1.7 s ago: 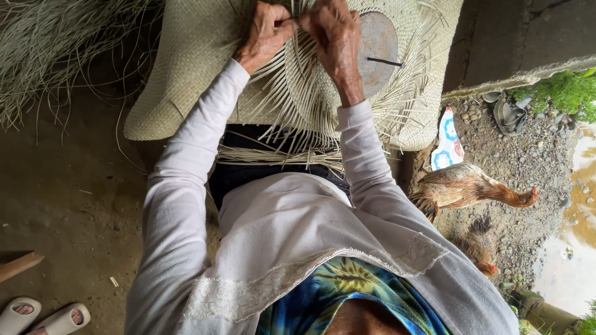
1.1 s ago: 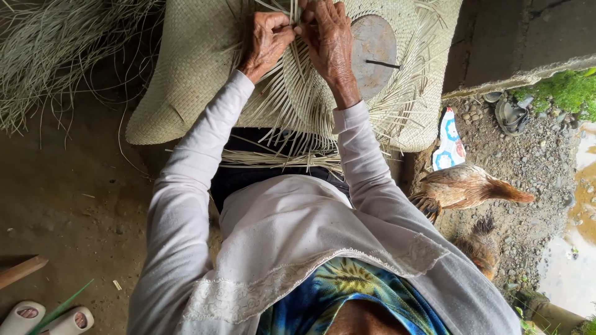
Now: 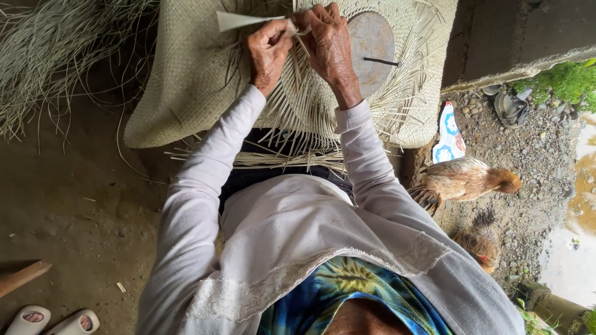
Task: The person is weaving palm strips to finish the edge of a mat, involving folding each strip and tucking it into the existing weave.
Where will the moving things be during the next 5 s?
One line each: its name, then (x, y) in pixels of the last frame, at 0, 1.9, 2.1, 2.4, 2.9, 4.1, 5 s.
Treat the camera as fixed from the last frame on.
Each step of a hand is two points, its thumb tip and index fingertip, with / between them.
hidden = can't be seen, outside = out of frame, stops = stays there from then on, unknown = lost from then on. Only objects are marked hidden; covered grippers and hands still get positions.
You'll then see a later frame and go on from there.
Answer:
round woven palm mat with loose strip ends: (312, 84) (327, 64) (325, 67) (331, 73) (383, 80) (333, 63) (338, 58)
round disc weight with nail handle: (367, 54) (367, 54) (366, 57) (369, 61) (433, 49) (370, 61) (370, 61)
left hand: (292, 33)/(289, 28) (288, 27)/(275, 34) (286, 30)/(266, 29) (312, 25)/(306, 25) (338, 64)/(330, 73) (301, 104)/(300, 104) (301, 109)/(302, 114)
right hand: (294, 27)/(296, 28) (381, 67)/(389, 52) (374, 53)/(375, 66) (391, 56)/(381, 67) (475, 24)/(460, 30) (310, 95)/(304, 94) (317, 110)/(305, 111)

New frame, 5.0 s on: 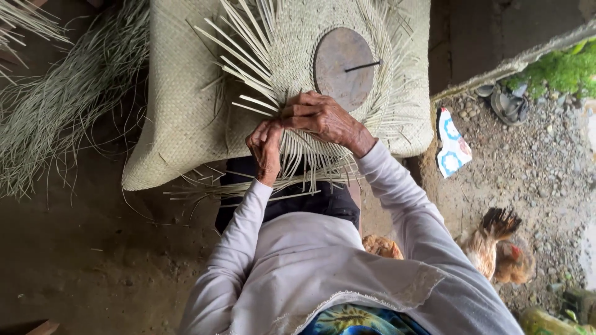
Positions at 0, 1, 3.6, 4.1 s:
round woven palm mat with loose strip ends: (305, 70) (301, 77) (292, 69) (290, 74)
right hand: (291, 122)/(279, 125) (283, 118)/(279, 117) (272, 114)/(268, 112) (275, 109)/(272, 118)

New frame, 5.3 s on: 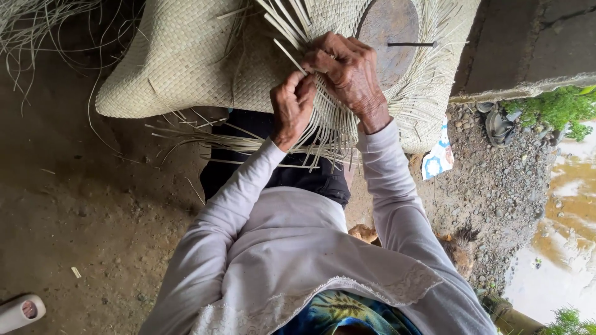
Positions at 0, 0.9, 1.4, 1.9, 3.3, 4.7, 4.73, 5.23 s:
round woven palm mat with loose strip ends: (343, 23) (345, 28) (340, 31) (343, 45) (339, 23) (343, 27) (342, 27) (342, 19)
left hand: (311, 81)/(308, 81) (312, 78)/(304, 69) (302, 81)/(297, 80) (310, 75)/(298, 85) (304, 76)/(302, 85) (304, 74)/(304, 83) (303, 73)/(302, 86) (305, 73)/(300, 87)
right hand: (301, 59)/(307, 60) (310, 68)/(306, 62) (303, 93)/(310, 94) (309, 106)/(313, 94) (304, 76)/(306, 68) (307, 76)/(305, 72) (308, 76)/(305, 75) (300, 65)/(306, 52)

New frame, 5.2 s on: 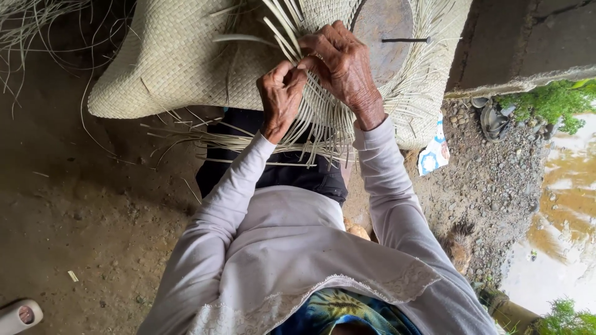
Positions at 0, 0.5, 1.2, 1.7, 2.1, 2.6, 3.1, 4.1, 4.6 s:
round woven palm mat with loose strip ends: (337, 14) (337, 19) (336, 34) (335, 39) (334, 29) (338, 17) (337, 16) (336, 13) (337, 11)
left hand: (300, 69)/(295, 83) (305, 63)/(297, 59) (302, 68)/(291, 73) (297, 65)/(293, 73) (298, 72)/(293, 73) (299, 70)/(296, 74) (303, 70)/(300, 76) (304, 65)/(293, 83) (305, 67)/(303, 71)
right hand: (296, 61)/(301, 47) (308, 56)/(305, 55) (296, 92)/(297, 76) (286, 85)/(300, 83) (312, 60)/(322, 68) (289, 62)/(306, 59) (301, 46)/(303, 58) (307, 50)/(305, 55) (303, 42)/(302, 50)

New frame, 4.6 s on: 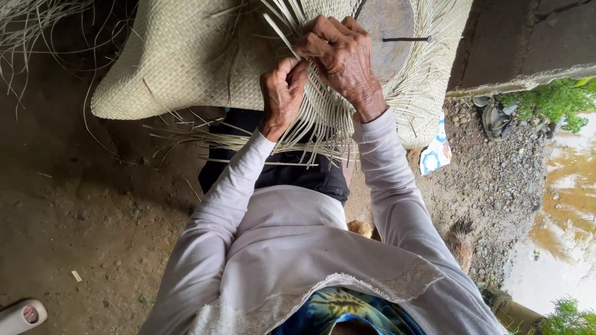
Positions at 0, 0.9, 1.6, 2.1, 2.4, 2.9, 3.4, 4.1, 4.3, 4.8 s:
round woven palm mat with loose strip ends: (337, 9) (336, 12) (336, 11) (340, 34) (340, 35) (329, 103) stops
left hand: (306, 66)/(304, 71) (297, 62)/(298, 73) (305, 61)/(294, 49) (295, 63)/(285, 67) (300, 56)/(284, 73) (298, 63)/(293, 72) (295, 66)/(295, 74) (304, 58)/(298, 66) stops
right hand: (303, 41)/(303, 49) (301, 57)/(304, 60) (297, 55)/(300, 52) (292, 80)/(301, 71) (290, 75)/(308, 72) (305, 43)/(319, 44) (294, 47)/(303, 50) (297, 34)/(302, 35) (298, 50)/(301, 53) (303, 37)/(305, 30)

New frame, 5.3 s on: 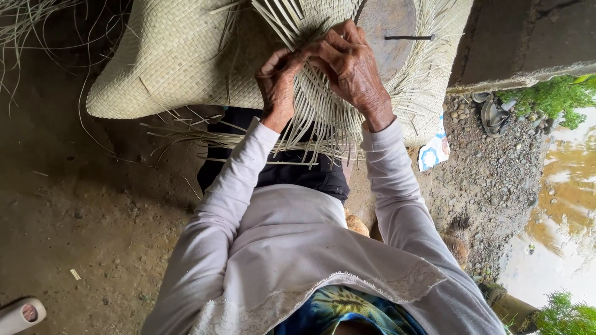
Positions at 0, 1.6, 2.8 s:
round woven palm mat with loose strip ends: (332, 106) (337, 29) (344, 0)
left hand: (304, 57)/(297, 51) (303, 55)/(302, 60) (298, 57)/(294, 69)
right hand: (307, 56)/(302, 52) (294, 80)/(289, 85) (296, 55)/(301, 44)

